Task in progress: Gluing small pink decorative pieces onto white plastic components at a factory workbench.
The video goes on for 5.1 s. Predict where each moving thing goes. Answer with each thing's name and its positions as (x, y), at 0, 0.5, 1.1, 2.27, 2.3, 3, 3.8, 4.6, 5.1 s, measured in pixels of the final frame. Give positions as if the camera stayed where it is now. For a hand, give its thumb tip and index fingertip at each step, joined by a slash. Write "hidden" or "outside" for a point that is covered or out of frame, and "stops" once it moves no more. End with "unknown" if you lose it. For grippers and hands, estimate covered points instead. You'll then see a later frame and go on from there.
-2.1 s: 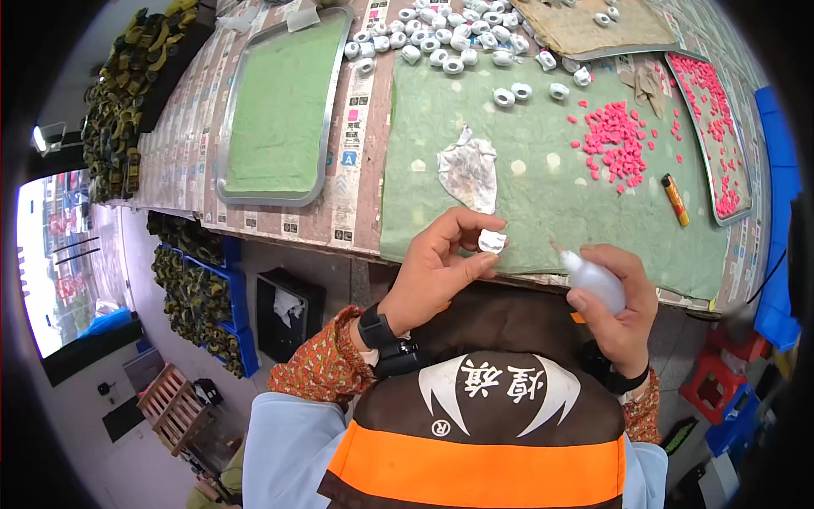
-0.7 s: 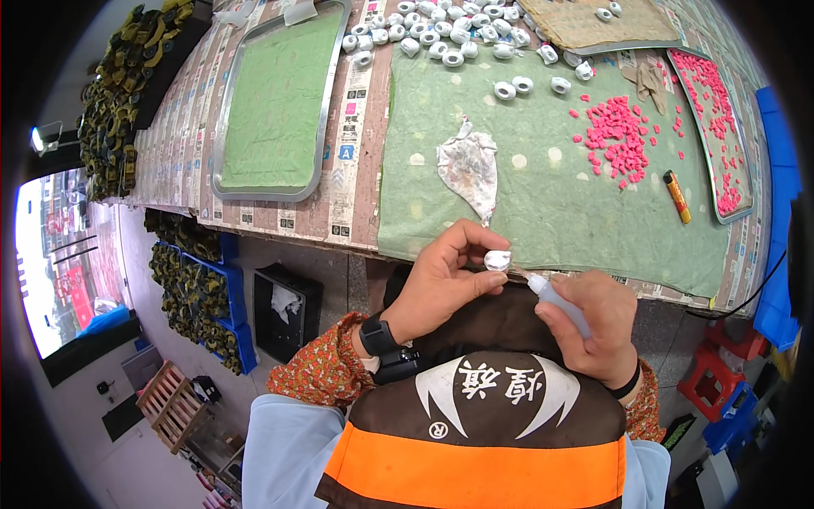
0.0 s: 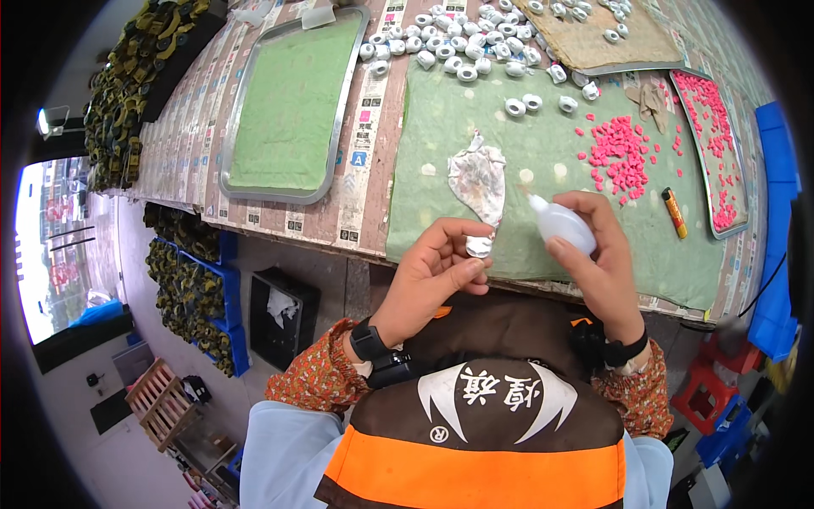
translucent glue bottle: (562, 227) (534, 219) stops
white plastic component: (478, 246) (461, 240) (487, 241) (489, 243) (489, 243) (485, 242) (487, 247) (497, 264) (495, 269)
small pink decorative piece: hidden hidden hidden hidden hidden hidden (527, 245) (507, 268) (504, 271)
left hand: (477, 262)/(484, 231) (457, 251)/(465, 229) (481, 252)/(492, 225) (483, 253)/(489, 230) (483, 253)/(489, 231) (478, 252)/(486, 231) (481, 258)/(486, 233) (492, 279)/(497, 246) (490, 283)/(496, 253)
right hand: (553, 242)/(561, 204) (571, 206)/(577, 185) (589, 159)/(586, 142) (579, 180)/(581, 171) (580, 182)/(582, 174) (586, 179)/(587, 172) (538, 247)/(541, 232) (514, 273)/(522, 258) (512, 276)/(514, 260)

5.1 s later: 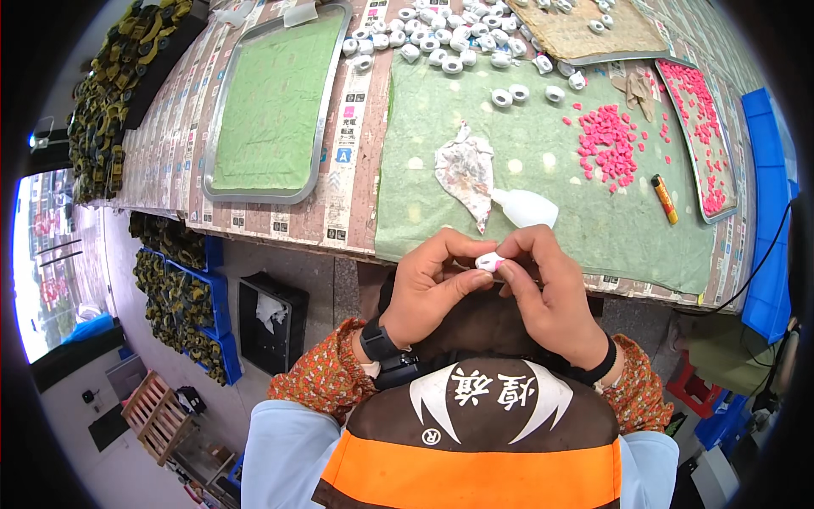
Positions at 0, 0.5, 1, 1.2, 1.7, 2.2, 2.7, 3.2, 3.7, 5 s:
translucent glue bottle: (527, 207) (527, 207) (527, 207) (527, 207) (527, 207) (527, 207) (527, 207) (519, 211) (571, 211) (549, 304)
white plastic component: (488, 262) (482, 256) (485, 258) (482, 256) (481, 255) (335, 149) (283, 135) stops
white plastic component: hidden hidden hidden hidden hidden hidden hidden hidden (433, 138) (465, 258)
small pink decorative piece: (497, 263) (490, 257) hidden hidden hidden (344, 145) (314, 141) (290, 138) stops
left hand: (484, 276)/(488, 246) (472, 261)/(484, 241) (482, 267)/(487, 244) (474, 260)/(482, 250) (472, 259)/(482, 248) (332, 157)/(333, 137) (306, 118)/(301, 103) (429, 58)/(409, 50) (435, 151)/(439, 124) (469, 275)/(467, 243)
right hand: (505, 268)/(507, 252) (507, 257)/(501, 253) (497, 258)/(501, 257) (498, 251)/(501, 254) (497, 247)/(497, 254) (541, 232)/(535, 234) (571, 233)/(577, 217) (528, 236)/(520, 187) (562, 230)/(564, 187) (529, 310)/(546, 279)

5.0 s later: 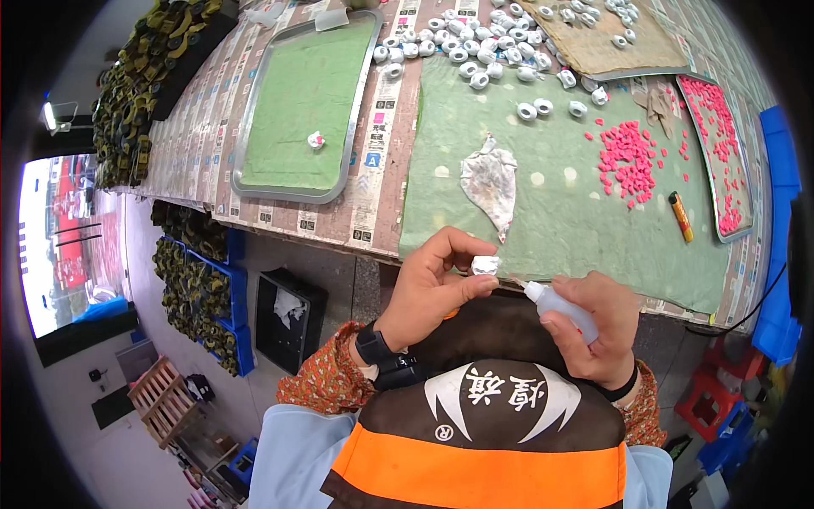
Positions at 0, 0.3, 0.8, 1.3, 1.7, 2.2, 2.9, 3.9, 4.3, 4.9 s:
translucent glue bottle: (561, 312) (557, 310) (582, 256) (549, 220) stops
white plastic component: (485, 265) (487, 269) (485, 266) (479, 252) (491, 249) (497, 244) (485, 247) (499, 244) (518, 254) (527, 261)
left hand: (487, 282)/(487, 251) (493, 285)/(490, 254) (488, 279)/(494, 251) (475, 269)/(483, 235) (482, 265)/(493, 234) (486, 255)/(500, 231) (473, 254)/(481, 229) (485, 253)/(495, 225) (508, 267)/(513, 238) (516, 274)/(525, 245)
right hand: (542, 319)/(559, 289) (537, 315)/(554, 289) (567, 258)/(576, 230) (560, 227)/(566, 202) (626, 184)/(628, 177) (617, 181)/(617, 176) (545, 254)/(545, 245) (578, 248)/(580, 237) (545, 268)/(547, 257) (537, 268)/(545, 254)

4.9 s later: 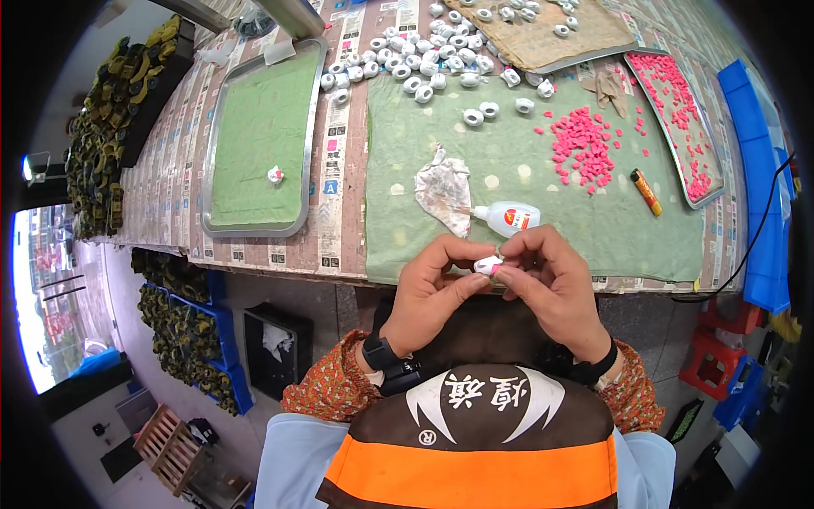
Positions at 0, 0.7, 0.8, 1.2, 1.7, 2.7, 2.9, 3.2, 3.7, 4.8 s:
translucent glue bottle: (511, 218) (511, 218) (511, 218) (511, 218) (511, 218) (504, 227) (529, 229) (570, 244) (546, 301) (512, 237)
white plastic component: (487, 265) (481, 269) (479, 267) (476, 270) (332, 201) (301, 205) (296, 206) (289, 207) stops
white plastic component: (340, 97) (340, 97) (340, 97) (340, 97) (340, 97) (355, 107) (358, 109) (425, 187) (460, 253) (444, 255)
small pink decorative piece: (495, 270) (490, 272) (487, 267) (422, 234) (342, 195) (306, 202) (300, 204) (292, 206) stops
left hand: (483, 278)/(488, 248) (475, 281)/(483, 253) (473, 278)/(482, 253) (472, 283)/(478, 257) (339, 213)/(333, 190) (355, 103)/(343, 97) (373, 120)/(357, 106) (436, 206)/(430, 177) (471, 270)/(465, 238) (454, 272)/(453, 240)
right hand: (502, 269)/(508, 254) (504, 266)/(498, 263) (508, 262)/(498, 261) (490, 268)/(495, 265) (518, 249)/(514, 245) (521, 243)/(509, 202) (532, 244)/(527, 203) (554, 256)/(561, 216) (521, 309)/(538, 281) (507, 247)/(512, 219)

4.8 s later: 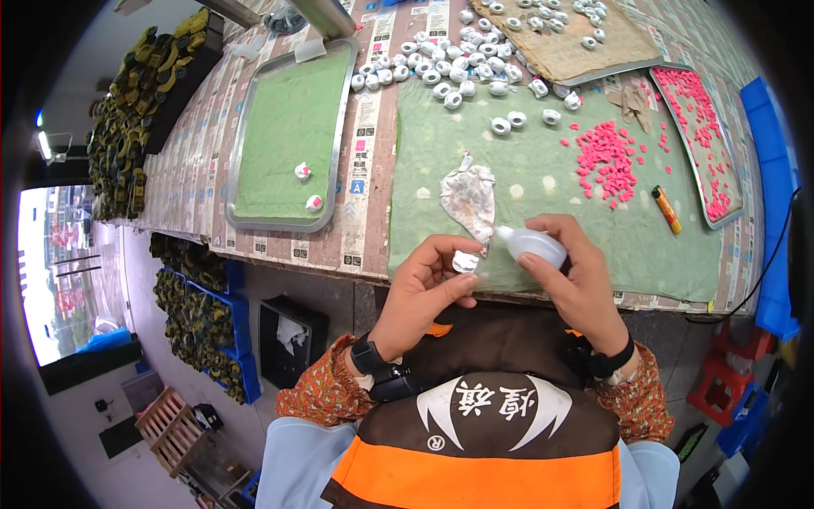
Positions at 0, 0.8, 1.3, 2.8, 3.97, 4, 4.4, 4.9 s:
white plastic component: (466, 261) (473, 253) (482, 258) (489, 281) (459, 270) (437, 255) (299, 193) (297, 186)
small pink decorative piece: hidden hidden hidden (497, 283) (467, 272) (448, 256) (304, 191) (301, 183)
left hand: (474, 278)/(475, 246) (467, 264)/(480, 235) (475, 267)/(485, 240) (485, 294)/(490, 267) (447, 278)/(450, 249) (436, 270)/(438, 240) (301, 200)/(294, 186) (499, 132)/(493, 114)
right hand: (528, 257)/(533, 229) (594, 186)/(596, 181) (594, 183)/(597, 179) (506, 284)/(513, 275) (493, 285)/(497, 274) (494, 283)/(497, 272) (547, 262)/(549, 254) (537, 260)/(525, 213)

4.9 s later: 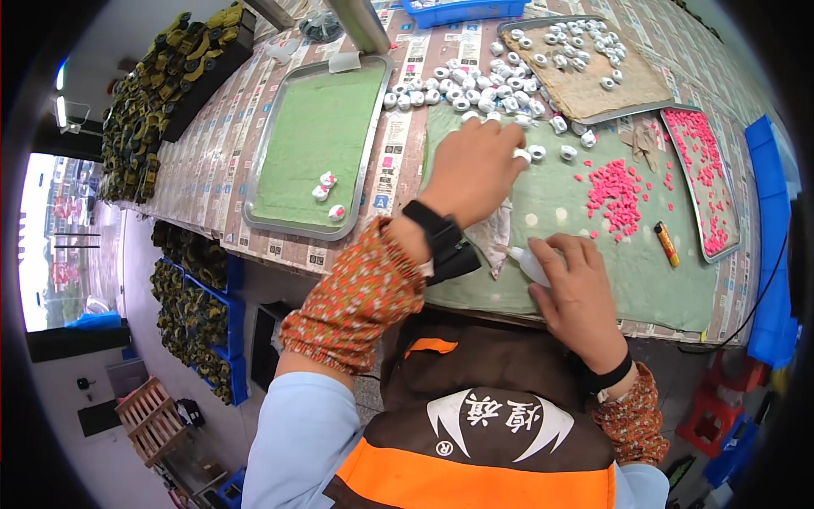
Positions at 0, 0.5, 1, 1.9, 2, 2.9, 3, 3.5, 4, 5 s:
translucent glue bottle: (532, 265) (585, 282) (570, 330) (579, 310) (571, 287) (534, 264) stops
white plastic component: (521, 157) (499, 188) (491, 277) (486, 288) (482, 287) (493, 279) (495, 279) (506, 283) (508, 291) (322, 205)
small pink decorative piece: hidden hidden hidden hidden hidden hidden hidden (531, 288) (517, 294) (329, 204)
left hand: (519, 162)/(515, 146) (495, 196)/(502, 177) (488, 284)/(494, 262) (481, 295)/(491, 278) (478, 293)/(488, 276) (487, 287)/(497, 264) (488, 288)/(498, 265) (501, 295)/(507, 269) (505, 305)/(508, 278) (328, 216)/(324, 203)
right hand: (544, 286)/(538, 241) (575, 295)/(581, 256) (547, 338)/(566, 310) (563, 312)/(578, 288) (562, 286)/(571, 267) (594, 238)/(602, 234) (593, 237)/(597, 231) (538, 298)/(542, 285) (528, 300)/(534, 292) (560, 283)/(560, 274)

